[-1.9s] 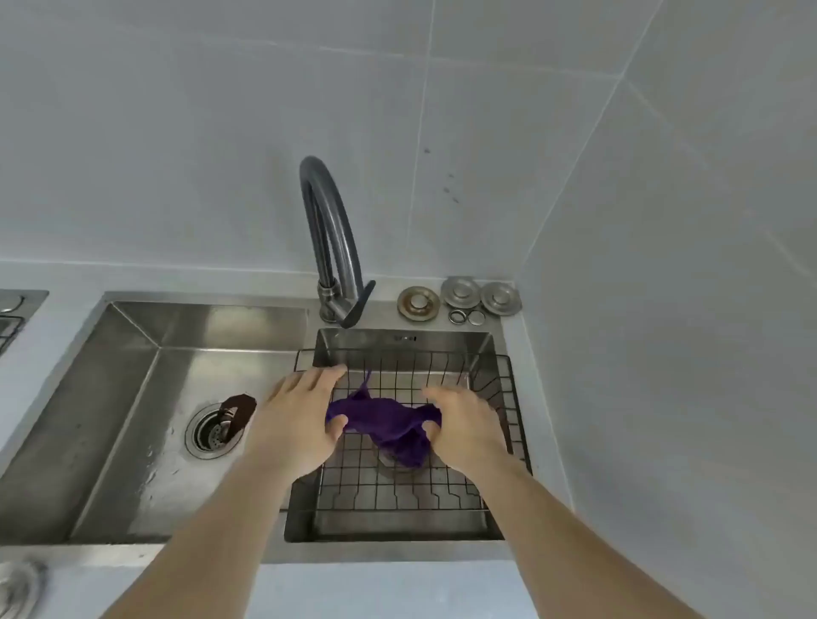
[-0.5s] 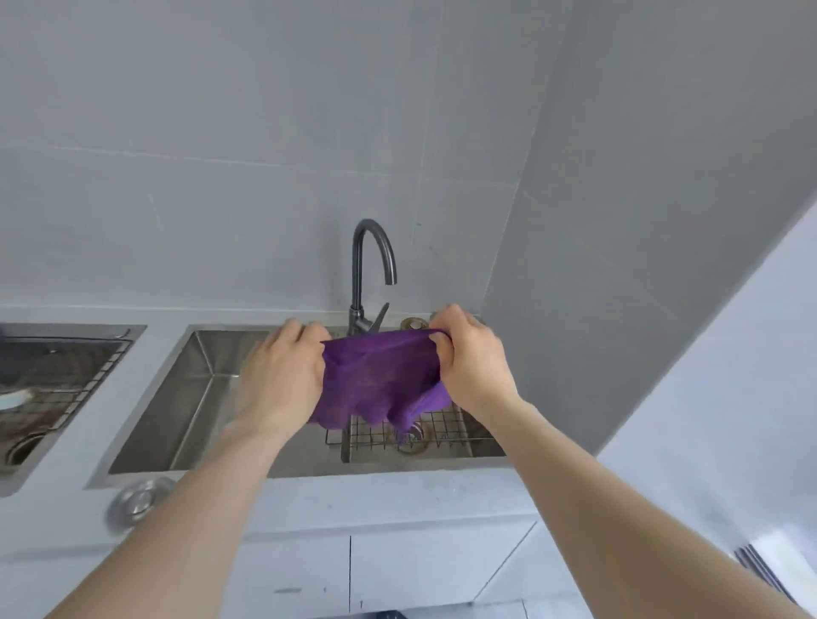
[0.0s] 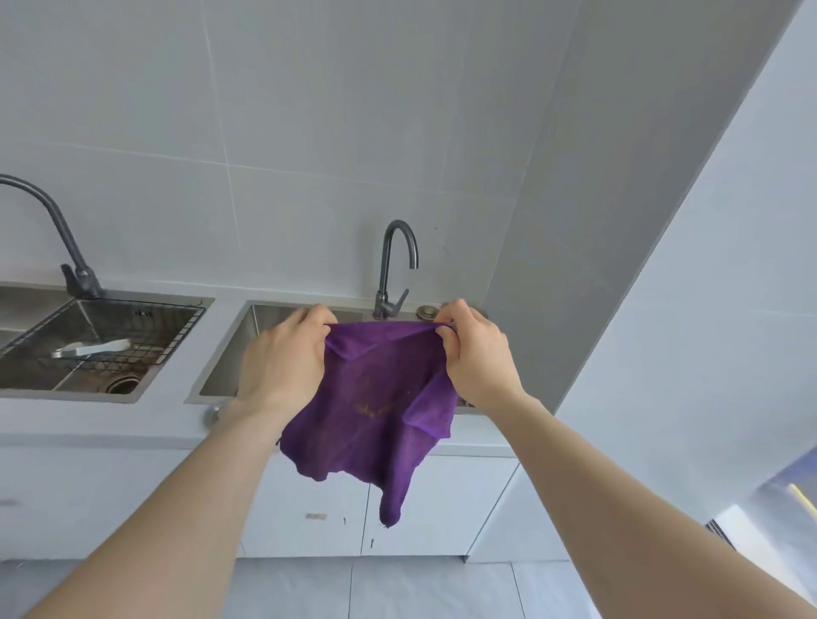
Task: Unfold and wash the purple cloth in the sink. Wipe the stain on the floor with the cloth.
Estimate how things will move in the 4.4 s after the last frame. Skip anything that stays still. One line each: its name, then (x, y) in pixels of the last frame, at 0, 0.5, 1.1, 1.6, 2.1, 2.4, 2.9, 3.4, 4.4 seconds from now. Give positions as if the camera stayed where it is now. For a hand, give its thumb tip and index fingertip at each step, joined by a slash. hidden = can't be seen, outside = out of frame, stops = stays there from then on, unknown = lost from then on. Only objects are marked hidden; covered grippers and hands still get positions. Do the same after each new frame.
purple cloth: (374, 406) (471, 490) outside outside outside outside outside outside outside
left hand: (320, 324)/(329, 325) (418, 425)/(421, 429) (399, 607)/(402, 613) outside outside outside outside stops
right hand: (446, 324)/(444, 324) (548, 434)/(533, 440) outside outside outside outside outside outside outside

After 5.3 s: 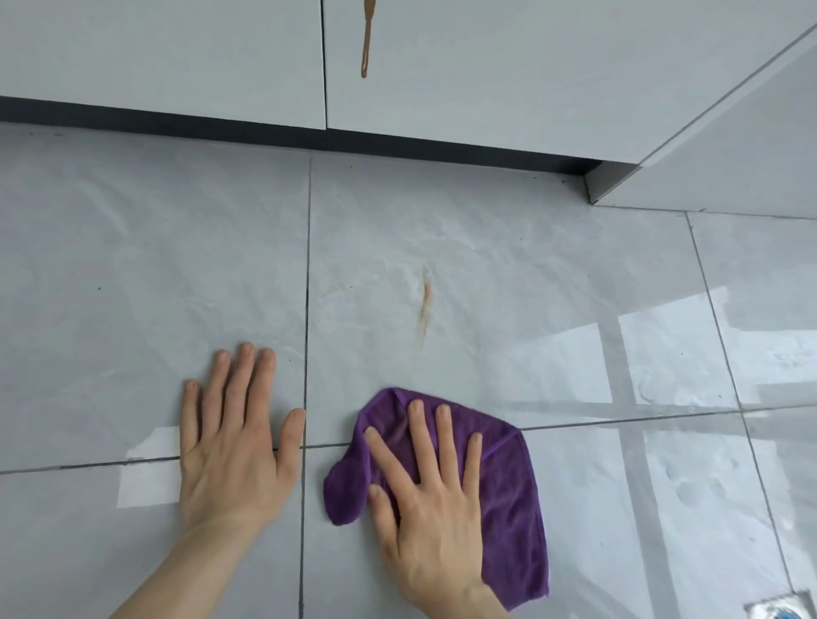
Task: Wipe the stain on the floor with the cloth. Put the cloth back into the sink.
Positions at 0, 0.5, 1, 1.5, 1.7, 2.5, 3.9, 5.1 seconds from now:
purple cloth: (444, 482) (429, 493) (424, 491) (403, 442) (409, 354) (425, 324) (463, 613) outside
left hand: (289, 412)/(255, 356) (288, 411)/(256, 357) (290, 409)/(256, 356) (288, 411)/(255, 356) (279, 385)/(245, 334) (301, 436)/(267, 376) outside/(461, 590) outside
right hand: (370, 490)/(373, 431) (399, 527)/(404, 478) (417, 438)/(450, 443) (341, 470)/(346, 408) (366, 356)/(380, 312) (386, 327)/(393, 295) outside/(463, 563) outside

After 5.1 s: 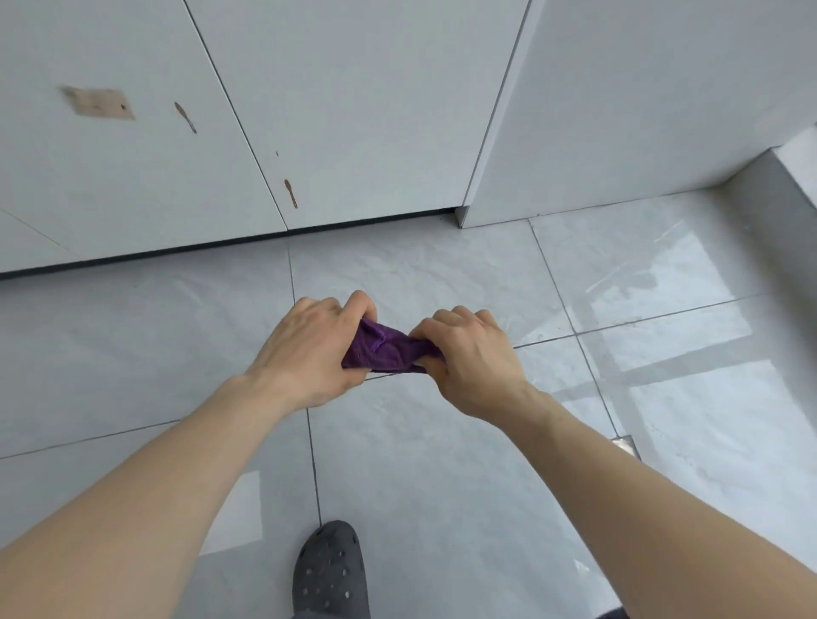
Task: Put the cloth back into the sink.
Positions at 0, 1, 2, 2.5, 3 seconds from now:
purple cloth: (389, 350) hidden hidden hidden outside

